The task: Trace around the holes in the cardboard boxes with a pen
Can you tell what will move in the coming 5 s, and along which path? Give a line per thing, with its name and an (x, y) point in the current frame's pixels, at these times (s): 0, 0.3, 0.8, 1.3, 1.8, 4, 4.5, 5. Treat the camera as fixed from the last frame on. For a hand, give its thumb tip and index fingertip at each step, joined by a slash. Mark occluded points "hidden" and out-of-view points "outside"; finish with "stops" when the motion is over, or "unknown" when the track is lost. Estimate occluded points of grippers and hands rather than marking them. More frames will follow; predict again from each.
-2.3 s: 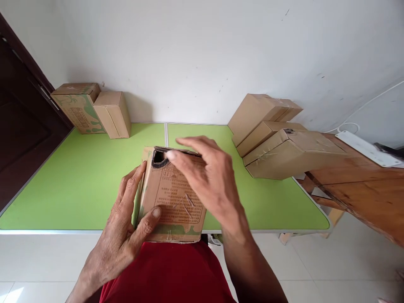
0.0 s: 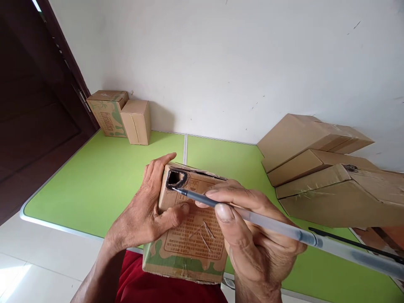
cardboard box with green print and corner hole: (188, 226) (190, 223) (193, 225) (194, 227) (165, 219) (186, 262) (179, 212) (175, 189)
pen with black grip: (287, 230) (279, 227) (289, 234) (303, 226) (196, 162) hidden hidden hidden
left hand: (188, 202)/(178, 157) (192, 203)/(181, 158) (193, 204)/(184, 160) (192, 206)/(181, 164) (163, 193)/(150, 160) (173, 223)/(164, 138) unknown
right hand: (210, 204)/(208, 195) (210, 204)/(208, 194) (221, 204)/(211, 204) (236, 192)/(231, 187) (196, 158)/(198, 174) unknown

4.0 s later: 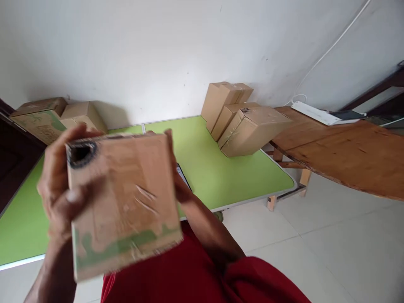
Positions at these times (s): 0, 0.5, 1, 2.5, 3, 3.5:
cardboard box with green print and corner hole: (124, 202) (128, 181) (130, 170) (129, 172) (115, 173) (136, 171)
black smartphone: (183, 178) (183, 178) (183, 178) (168, 165) (144, 159) (209, 151)

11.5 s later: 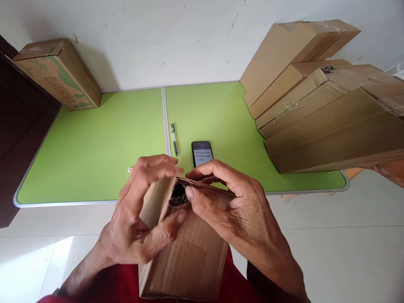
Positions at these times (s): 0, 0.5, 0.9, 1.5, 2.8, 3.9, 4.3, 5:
small plain cardboard box with corner hole: (186, 244) (173, 236) (154, 225) (169, 217) (137, 218) (144, 229) (144, 228) (148, 232)
pen with black grip: (174, 140) (174, 140) (174, 140) (174, 140) (174, 140) (153, 218) (161, 214) (249, 118)
left hand: (177, 207)/(183, 175) (161, 204)/(166, 199) (146, 178)/(152, 157) (154, 212)/(162, 169) (111, 238)/(112, 187) (149, 229)/(153, 175) (145, 226)/(151, 173) (131, 231)/(142, 177)
right hand: (187, 184)/(188, 187) (170, 183)/(172, 187) (146, 164)/(147, 173) (197, 167)/(212, 163) (182, 151)/(189, 151) (154, 217)/(140, 215) (154, 210)/(146, 212) (216, 110)/(209, 136)

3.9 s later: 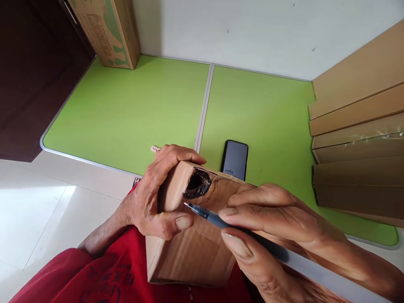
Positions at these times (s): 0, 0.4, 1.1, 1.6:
small plain cardboard box with corner hole: (193, 227) (193, 227) (199, 233) (204, 227)
pen with black grip: hidden hidden outside (218, 128)
left hand: (203, 231)/(207, 165) (200, 227)/(202, 161) (181, 226)/(191, 163) (178, 217)/(193, 160)
right hand: (210, 219)/(217, 222) (213, 212)/(215, 216) (386, 100)/(314, 138) (202, 138)/(207, 142)

